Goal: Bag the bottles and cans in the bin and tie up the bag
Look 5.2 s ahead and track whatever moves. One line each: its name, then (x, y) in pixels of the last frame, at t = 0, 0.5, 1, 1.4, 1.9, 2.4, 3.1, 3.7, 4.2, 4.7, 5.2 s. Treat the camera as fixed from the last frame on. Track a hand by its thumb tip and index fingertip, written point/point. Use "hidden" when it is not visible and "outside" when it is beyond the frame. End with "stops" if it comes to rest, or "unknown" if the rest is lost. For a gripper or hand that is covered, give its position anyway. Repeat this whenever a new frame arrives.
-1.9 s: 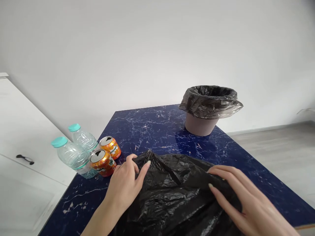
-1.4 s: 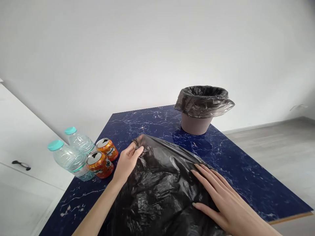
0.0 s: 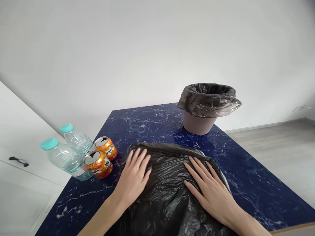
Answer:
loose black plastic bag: (170, 189) (170, 189) (170, 185) (171, 179) (169, 174) (165, 168) (159, 166) (169, 170) (175, 172) (177, 183) (183, 174)
left hand: (151, 170)/(152, 157) outside/(160, 218) (123, 198)/(129, 198) (131, 163)/(128, 150) (167, 178)/(165, 156) (152, 173)/(152, 151) (156, 176)/(153, 154) (150, 170)/(154, 170) (150, 170)/(154, 174) (146, 167)/(154, 159) (158, 174)/(153, 183)
right hand: (187, 184)/(185, 163) (190, 187)/(187, 164) (212, 235)/(195, 198) (208, 178)/(210, 185) (193, 171)/(193, 152) (184, 170)/(183, 151) (160, 169)/(161, 153) (184, 174)/(174, 156) (179, 204)/(160, 184) (195, 186)/(184, 190) (208, 167)/(199, 166)

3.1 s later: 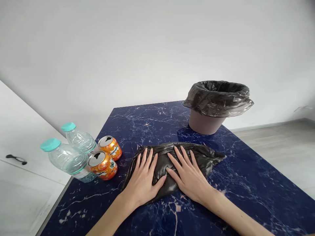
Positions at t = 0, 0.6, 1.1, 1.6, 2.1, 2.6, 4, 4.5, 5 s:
loose black plastic bag: (167, 167) (179, 171) (188, 175) (192, 187) (195, 176) (198, 172) (253, 157) (247, 160) (247, 160)
left hand: (164, 177)/(159, 154) (159, 171)/(164, 172) (159, 171)/(163, 176) (155, 169)/(163, 160) (169, 176)/(162, 185) (168, 176)/(166, 165) (162, 169)/(162, 167) (164, 177)/(166, 178) (163, 176)/(166, 180)
right hand: (168, 170)/(168, 152) (193, 175)/(182, 156) (191, 209)/(171, 187) (211, 191)/(196, 193) (221, 169)/(208, 167) (173, 196)/(172, 166) (225, 152)/(214, 144) (167, 148)/(165, 139) (168, 150)/(165, 141)

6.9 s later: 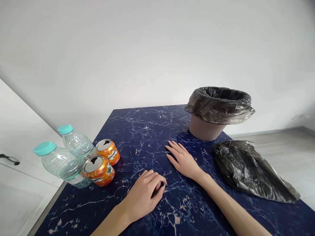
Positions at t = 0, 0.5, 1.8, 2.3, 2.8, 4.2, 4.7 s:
small bin with black liner: (214, 113) (214, 113) (214, 113) (214, 113) (215, 113) (200, 115) (197, 115)
right hand: (168, 156)/(165, 146) (169, 155)/(165, 146) (204, 133)/(200, 130) (241, 132)/(242, 124) (236, 131)/(230, 126) (229, 128)/(225, 126) (226, 128)/(219, 126)

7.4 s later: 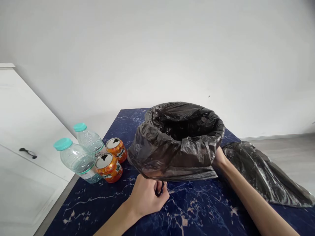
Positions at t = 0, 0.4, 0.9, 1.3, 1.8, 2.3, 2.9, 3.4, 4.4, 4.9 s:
clear bottle with teal cap: (80, 161) (80, 161) (80, 161) (80, 161) (55, 178) hidden (202, 96) (185, 119) (195, 122) (195, 122)
left hand: (165, 186)/(160, 193) (158, 177)/(159, 184) (149, 193)/(153, 198) (62, 145)/(35, 129) (44, 156)/(29, 149) unknown
right hand: (211, 131)/(197, 124) (226, 93)/(216, 96) (198, 104)/(194, 102) (210, 97)/(199, 100) (211, 100)/(199, 99) (222, 91)/(194, 102) (216, 90)/(189, 109) (216, 91)/(192, 110) (212, 95)/(196, 112) (209, 100)/(192, 109)

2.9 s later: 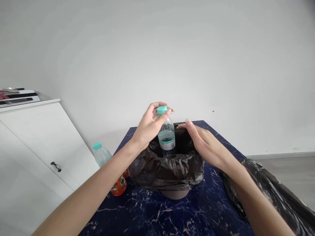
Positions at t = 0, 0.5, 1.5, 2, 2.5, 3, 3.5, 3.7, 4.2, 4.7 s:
clear bottle with teal cap: (166, 132) (170, 142) (169, 147) stops
clear bottle with teal cap: (102, 157) (102, 157) (102, 157) (102, 157) (105, 145) (110, 117) (177, 132) (182, 136) (186, 137) (179, 145)
left hand: (171, 112)/(167, 107) (179, 128)/(176, 125) (143, 115)/(150, 122) (116, 144)/(113, 139) unknown
right hand: (185, 123)/(176, 133) (186, 123)/(178, 134) (184, 126)/(181, 135) (184, 128)/(178, 132) (185, 128)/(178, 132) (184, 128)/(179, 135) (187, 126)/(177, 129) (188, 125)/(176, 123) (188, 123)/(179, 123) (186, 127)/(179, 139)

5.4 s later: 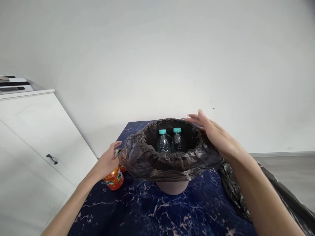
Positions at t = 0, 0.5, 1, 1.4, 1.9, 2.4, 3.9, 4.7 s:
orange soda can: (121, 163) (122, 164) (128, 101) (168, 136) (166, 144) (161, 147) (159, 147) hidden
orange soda can: (114, 179) (114, 179) (114, 179) (114, 179) (114, 179) (114, 179) (92, 133) (174, 136)
left hand: (128, 155)/(122, 142) (129, 156)/(126, 142) (130, 111)/(104, 86) (174, 138)/(167, 113) (174, 140)/(168, 132) (168, 132)/(164, 137) (96, 135)/(67, 120) (186, 135)/(181, 120)
right hand: (200, 112)/(185, 117) (197, 114)/(183, 120) (197, 115)/(186, 118) (198, 113)/(187, 116) (197, 115)/(186, 116) (194, 118)/(186, 116) (195, 118)/(185, 116) (195, 115)/(184, 115)

